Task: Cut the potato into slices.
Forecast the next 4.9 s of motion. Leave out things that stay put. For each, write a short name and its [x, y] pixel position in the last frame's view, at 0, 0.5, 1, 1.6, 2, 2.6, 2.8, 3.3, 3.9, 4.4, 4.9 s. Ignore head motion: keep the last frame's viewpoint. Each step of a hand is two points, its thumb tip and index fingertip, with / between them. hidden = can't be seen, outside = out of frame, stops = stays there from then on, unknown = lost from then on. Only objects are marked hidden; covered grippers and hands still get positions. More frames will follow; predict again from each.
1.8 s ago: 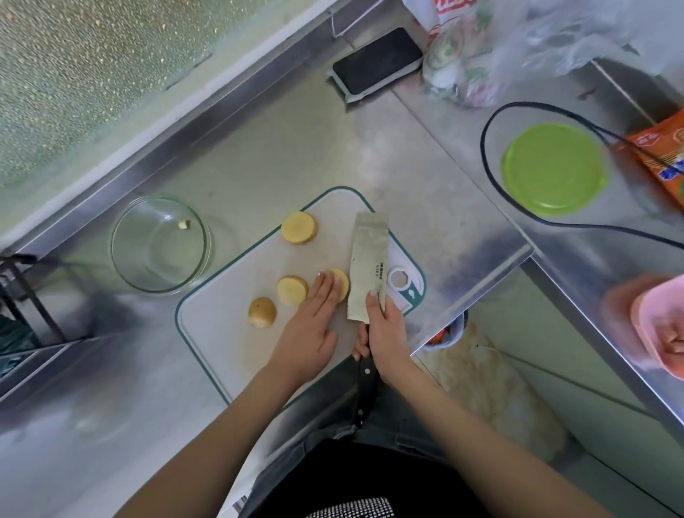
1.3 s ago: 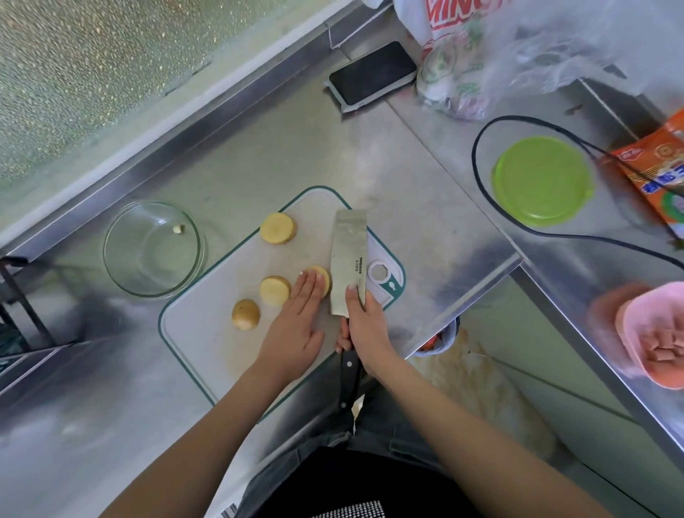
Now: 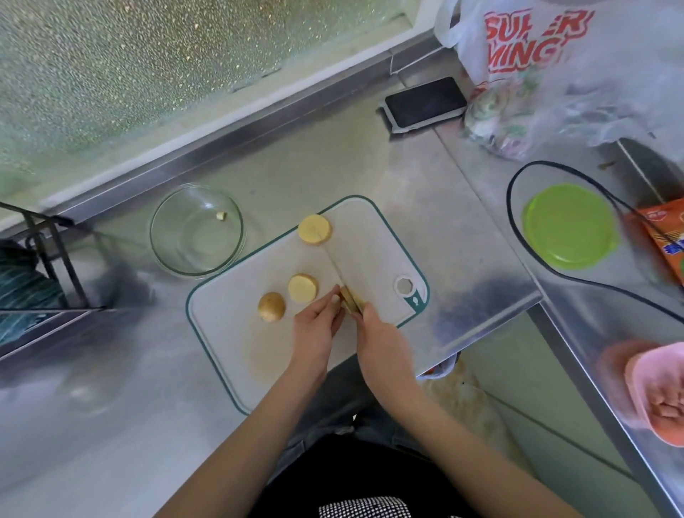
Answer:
cleaver with black handle: [343, 283] [342, 285] [341, 284] [374, 272] [389, 278] [384, 267] [386, 270] [389, 269] [384, 277] [384, 284] [382, 283]
thick potato round: [314, 229] [314, 229] [314, 229] [314, 229] [314, 229] [320, 228] [323, 229] [321, 230] [338, 293] stops
left hand: [335, 300]/[339, 288] [338, 302]/[341, 289] [350, 299]/[344, 287] [322, 294]/[321, 282] [356, 313]/[345, 261] [321, 231]/[309, 194] [326, 243]/[320, 217] [317, 240]/[320, 211] [344, 309]/[337, 273] [348, 308]/[339, 266] [347, 312]/[339, 273]
right hand: [358, 314]/[360, 298] [355, 327]/[360, 318] [355, 313]/[364, 316] [382, 289]/[379, 300] [395, 290]/[388, 298] [391, 275]/[382, 297] [393, 279]/[388, 302] [399, 281]/[395, 308] [390, 287]/[378, 309] [390, 295]/[380, 320] [390, 295]/[387, 321]

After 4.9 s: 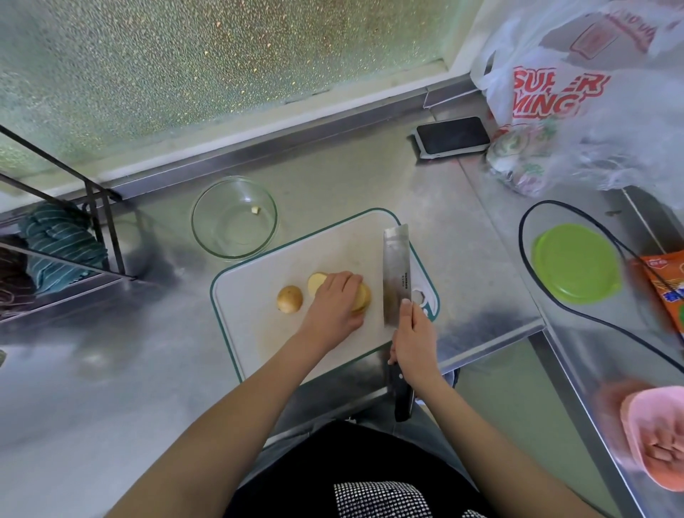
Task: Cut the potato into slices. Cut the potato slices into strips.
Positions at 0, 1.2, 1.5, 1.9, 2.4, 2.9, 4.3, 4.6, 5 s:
cleaver with black handle: [398, 288] [374, 285] [365, 282] [341, 278] [331, 280] [332, 279] [371, 266] [373, 265] [395, 269]
thick potato round: [357, 295] [334, 293] [335, 293] [338, 291] [338, 287] [340, 288] [349, 289] [348, 289] [344, 262]
left hand: [360, 313]/[357, 276] [311, 297]/[302, 269] [322, 309]/[324, 290] [342, 307]/[335, 305] [338, 308]/[338, 305] [338, 307]/[338, 304] [347, 305]/[335, 281] [349, 309]/[337, 279] [340, 287]/[330, 254]
right hand: [404, 300]/[398, 325] [380, 294]/[376, 317] [374, 297]/[371, 317] [354, 306]/[359, 302] [345, 336]/[359, 325] [350, 318]/[355, 300] [380, 293]/[384, 295] [385, 290]/[387, 293] [400, 288]/[398, 298]

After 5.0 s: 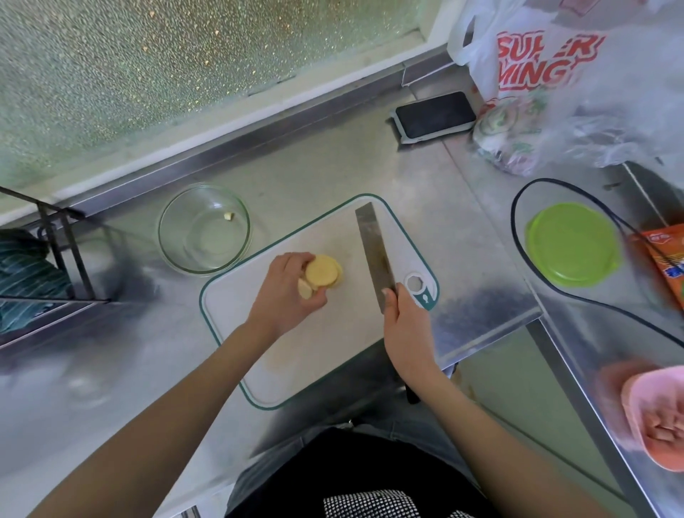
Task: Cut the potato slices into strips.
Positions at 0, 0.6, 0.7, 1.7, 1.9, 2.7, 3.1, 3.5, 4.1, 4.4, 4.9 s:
cleaver with black handle: [379, 270] [371, 267] [368, 266] [357, 272] [347, 275] [374, 275] [376, 295] [377, 297] [363, 300] [354, 297] [343, 297]
yellow potato slices: [332, 277] [332, 277] [332, 277] [323, 302] [320, 305] [343, 305] [347, 306] [354, 306] [344, 312] [336, 310] [334, 314]
thick potato round: [322, 270] [311, 274] [326, 261] [344, 257] stops
left hand: [323, 293]/[310, 259] [322, 292]/[305, 264] [332, 276]/[318, 245] [328, 318]/[323, 279] [324, 320]/[322, 277] [338, 319]/[352, 273] [348, 320]/[334, 278] [355, 322]/[346, 281] [350, 329]/[338, 284] [346, 325]/[331, 286] [337, 335]/[327, 311]
right hand: [386, 292]/[385, 301] [378, 287]/[377, 289] [375, 285]/[373, 289] [365, 288]/[365, 302] [358, 290]/[359, 306] [380, 287]/[373, 298] [382, 307]/[379, 320] [383, 318]/[385, 315] [375, 322]/[381, 330] [363, 317]/[366, 330] [354, 322]/[360, 328]

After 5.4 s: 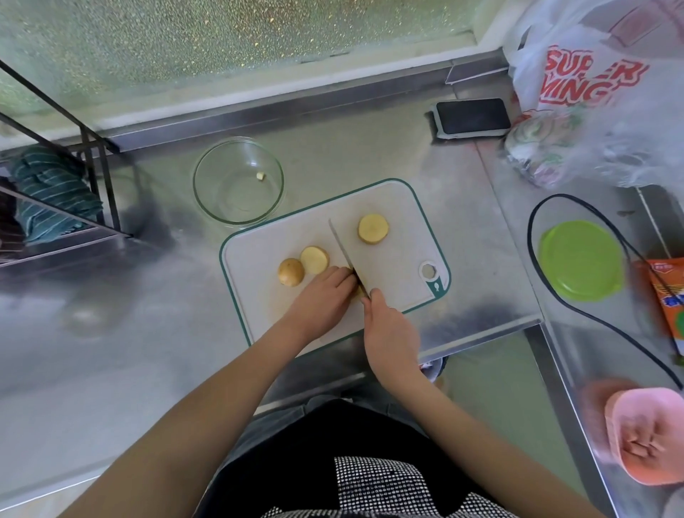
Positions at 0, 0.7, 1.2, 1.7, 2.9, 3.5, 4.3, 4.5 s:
cleaver with black handle: [353, 270] [364, 265] [365, 266] [352, 271] [342, 277] [353, 271] [339, 277] [346, 274]
yellow potato slices: [354, 287] [355, 288] [347, 284] [344, 285] [348, 282] [348, 284] [368, 268] [368, 268]
left hand: [352, 293]/[350, 288] [354, 290]/[352, 290] [301, 259]/[314, 229] [325, 317]/[340, 291] [335, 313]/[347, 298] [325, 312]/[335, 298] [323, 307]/[331, 295] [314, 284]/[318, 264]
right hand: [363, 298]/[371, 297] [370, 282]/[373, 295] [376, 284]/[376, 296] [362, 294]/[365, 301] [357, 306]/[364, 298] [364, 291]/[368, 296] [349, 302]/[359, 307] [357, 299]/[363, 306]

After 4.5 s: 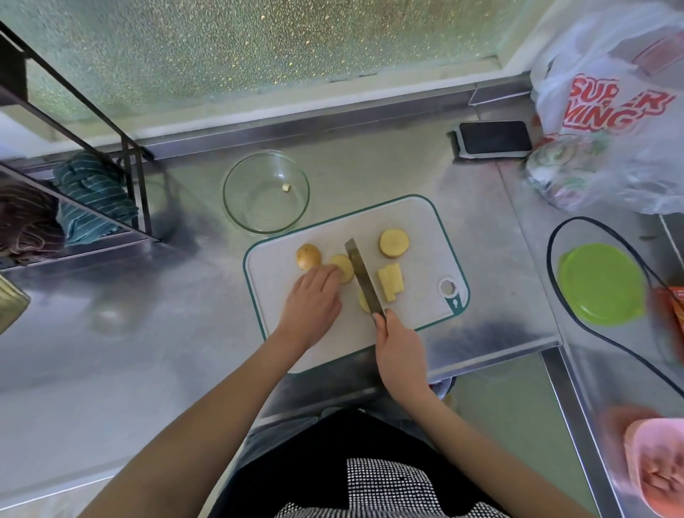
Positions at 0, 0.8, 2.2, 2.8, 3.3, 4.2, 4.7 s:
cleaver with black handle: [367, 287] [359, 292] [426, 275] [418, 289] [413, 290] [421, 298] [418, 307]
yellow potato slices: [389, 282] [389, 282] [389, 282] [388, 285] [388, 279] [379, 270] [382, 271]
pale potato round: [340, 268] [334, 276] [312, 280] stops
left hand: [335, 296]/[338, 276] [342, 287]/[329, 264] [355, 276]/[348, 262] [385, 314]/[370, 249] [394, 310]/[369, 244] [371, 287]/[347, 242] [374, 295]/[362, 260]
right hand: [376, 313]/[381, 319] [372, 318]/[379, 319] [430, 290]/[424, 312] [425, 309]/[426, 324] [417, 312]/[416, 323] [427, 321]/[423, 337] [427, 328]/[423, 344]

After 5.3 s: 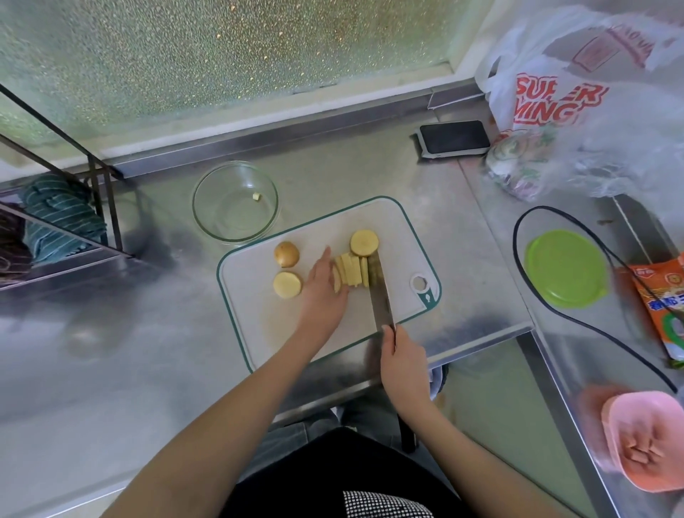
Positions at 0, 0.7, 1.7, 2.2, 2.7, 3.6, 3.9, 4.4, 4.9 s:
cleaver with black handle: [382, 305] [382, 310] [396, 307] [380, 301] [362, 296] [351, 289] [346, 286] [341, 284] [365, 276]
yellow potato slices: [351, 270] [352, 275] [335, 280] [325, 279] [334, 295] stops
left hand: [346, 284]/[326, 247] [359, 289]/[350, 253] [358, 294]/[361, 285] [346, 308]/[360, 281] [341, 306]/[318, 264] [338, 309]/[332, 301] [340, 306]/[335, 301] [341, 304]/[335, 301] [334, 303]/[330, 300]
right hand: [391, 325]/[389, 343] [387, 325]/[385, 346] [403, 321]/[401, 347] [386, 314]/[384, 334] [367, 313]/[368, 328] [355, 312]/[360, 325] [353, 313]/[359, 323] [349, 312]/[356, 321] [370, 295]/[373, 308]

